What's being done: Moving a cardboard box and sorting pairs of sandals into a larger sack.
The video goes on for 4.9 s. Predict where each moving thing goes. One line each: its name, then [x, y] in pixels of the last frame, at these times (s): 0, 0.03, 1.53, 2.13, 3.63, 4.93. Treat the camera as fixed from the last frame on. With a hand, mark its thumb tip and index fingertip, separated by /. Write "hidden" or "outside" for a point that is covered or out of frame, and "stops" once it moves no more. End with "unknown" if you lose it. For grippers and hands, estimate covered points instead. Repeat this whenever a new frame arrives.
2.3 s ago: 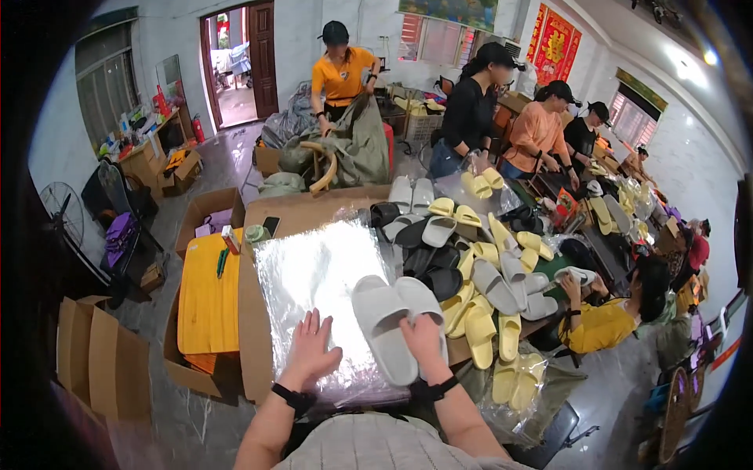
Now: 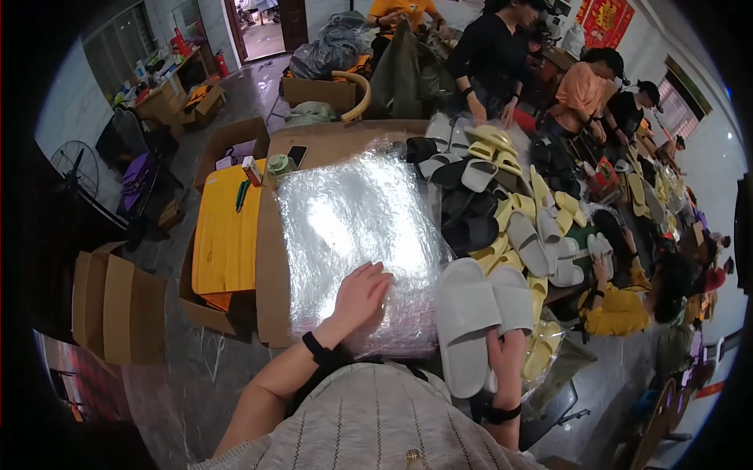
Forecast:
pair of gray sandals: [480, 317] [478, 317] [386, 236] [428, 255] [386, 240] [513, 341]
clear plastic bag: [359, 247] [359, 247] [405, 252] [375, 246] [376, 242] [508, 346]
left hand: [387, 286]/[389, 275] [386, 282]/[388, 273] [400, 331]/[420, 322] [346, 270]/[334, 239] [342, 271]/[328, 239] [334, 269]/[329, 239]
right hand: [490, 327]/[495, 327] [490, 328]/[494, 328] [386, 245]/[389, 234] [429, 321]/[418, 321] [380, 239]/[397, 238] [525, 341]/[523, 340]

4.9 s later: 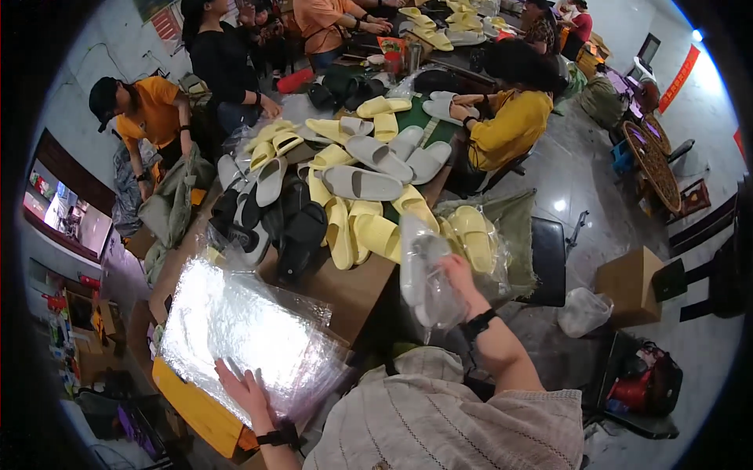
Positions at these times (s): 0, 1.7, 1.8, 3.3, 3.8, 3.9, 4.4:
pair of gray sandals: [428, 273] [503, 243] stops
pair of yellow sandals: [394, 226] [394, 241] [391, 242] [288, 337] [293, 345] [291, 354] [313, 343]
clear plastic bag: [431, 280] [504, 247] stops
clear plastic bag: [247, 335] [247, 335] [247, 335] [247, 335] [220, 324] [218, 329] [241, 323]
left hand: [245, 373]/[220, 359] [254, 371]/[228, 359] [254, 371]/[228, 360] [270, 389]/[246, 373] [269, 384]/[253, 366] [264, 381]/[255, 365] [249, 365]/[247, 358]
right hand: [441, 260]/[439, 261] [399, 241]/[404, 232] [399, 242]/[404, 234] [294, 339]/[304, 332] [311, 349]/[320, 340] [307, 360]/[313, 349] [335, 348]/[336, 339]

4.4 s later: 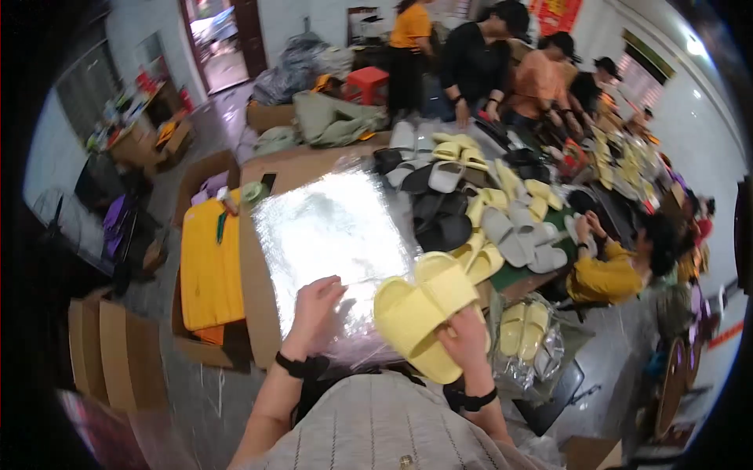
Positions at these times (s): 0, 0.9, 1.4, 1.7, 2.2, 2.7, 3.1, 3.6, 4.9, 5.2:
pair of yellow sandals: [431, 313] [424, 316] [408, 327] [392, 311] [362, 268] [365, 269] [370, 262] [471, 310] [559, 336] [552, 339]
clear plastic bag: [333, 253] [331, 260] [331, 259] [336, 260] [349, 276] [356, 280] [360, 273] [459, 312] [558, 339] [552, 342]
left hand: [337, 288]/[335, 282] [345, 307]/[343, 295] [356, 298]/[358, 291] [378, 319]/[382, 312] [365, 328]/[368, 312] [331, 300]/[316, 274] [326, 300]/[315, 271] [312, 297]/[307, 274] [305, 302]/[299, 279] [304, 303]/[296, 280]
right hand: [437, 328]/[444, 323] [438, 330]/[446, 322] [409, 334]/[417, 328] [395, 313]/[405, 309] [373, 309]/[377, 278] [384, 287]/[394, 285] [355, 262]/[366, 260] [475, 313]/[478, 319] [539, 343]/[546, 330] [531, 352]/[534, 347]

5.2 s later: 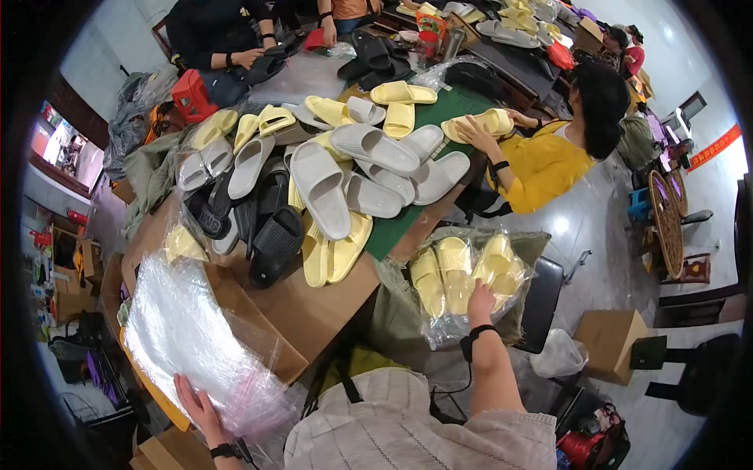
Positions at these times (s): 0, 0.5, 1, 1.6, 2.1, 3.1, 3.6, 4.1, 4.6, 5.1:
pair of yellow sandals: [497, 270] [492, 278] [488, 287] stops
pair of gray sandals: [321, 188] [321, 188] [321, 188] [329, 180] [194, 285] [187, 382] [183, 369] [185, 365] [186, 360] [191, 373]
clear plastic bag: [499, 274] [494, 282] [489, 289] stops
left hand: [200, 391]/[183, 376] [199, 390]/[184, 374] [202, 391]/[185, 376] [210, 390]/[190, 376] [210, 383]/[189, 372] [217, 380]/[201, 359] [175, 380]/[168, 360] unknown
right hand: [478, 291]/[480, 283] [464, 293]/[477, 274] [387, 250]/[394, 235] [350, 166]/[352, 160] [234, 248]/[236, 224] [227, 395]/[209, 367] [243, 399]/[228, 378] [246, 396]/[234, 382] [247, 400]/[235, 392] [410, 364]/[424, 349]

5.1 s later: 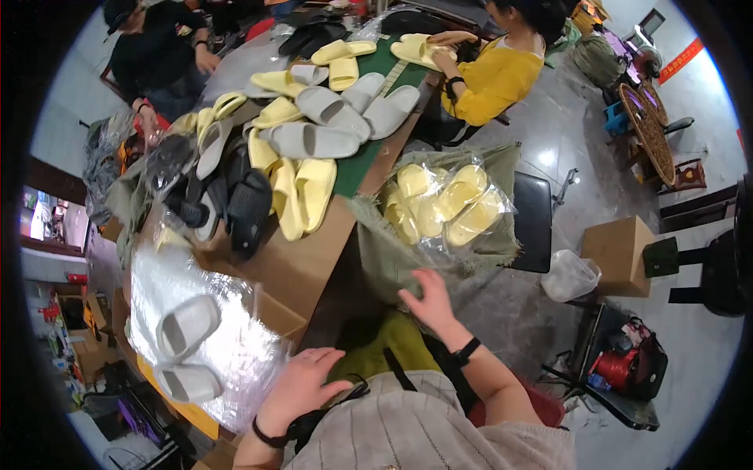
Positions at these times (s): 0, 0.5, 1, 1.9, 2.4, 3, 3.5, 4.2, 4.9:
pair of yellow sandals: [468, 206] [461, 201] [456, 210] [446, 232] [446, 232] [446, 232] [446, 232] [446, 232] hidden
clear plastic bag: [468, 209] [461, 204] [456, 212] [446, 232] [446, 232] [446, 232] [446, 232] [446, 232] hidden
green woven sack: [441, 229] [432, 212] [445, 200] [440, 211] [438, 217] [442, 210] [444, 203] [433, 218] [440, 215]
left hand: [348, 382]/[339, 352] [389, 269]/[391, 252] [402, 287]/[407, 267] [409, 300]/[406, 292] [400, 305]/[396, 299] [402, 295]/[403, 288] [383, 270]/[385, 260] [394, 298]/[391, 274] [366, 260]/[370, 248]
right hand: [404, 293]/[414, 274] [472, 202]/[497, 185] [386, 266]/[396, 237] [466, 236]/[469, 233] [516, 241]/[502, 249] [486, 267]/[489, 272] [487, 241]/[483, 233] [472, 248]/[470, 248] [479, 228]/[475, 225]

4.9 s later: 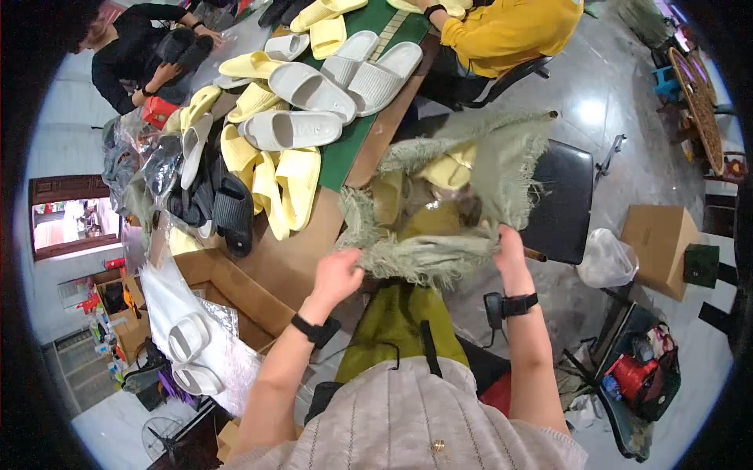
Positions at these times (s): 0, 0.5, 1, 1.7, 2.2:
green woven sack: [438, 206] [433, 204] [454, 212] [450, 204] [450, 204]
left hand: [343, 272]/[348, 258] [344, 271]/[345, 254] [410, 311]/[413, 299] [378, 286]/[381, 281] [360, 295]/[357, 292]
right hand: [488, 220]/[483, 216] [506, 227]/[508, 228] [541, 256]/[541, 261] [467, 306]/[466, 307] [385, 341]/[388, 339]

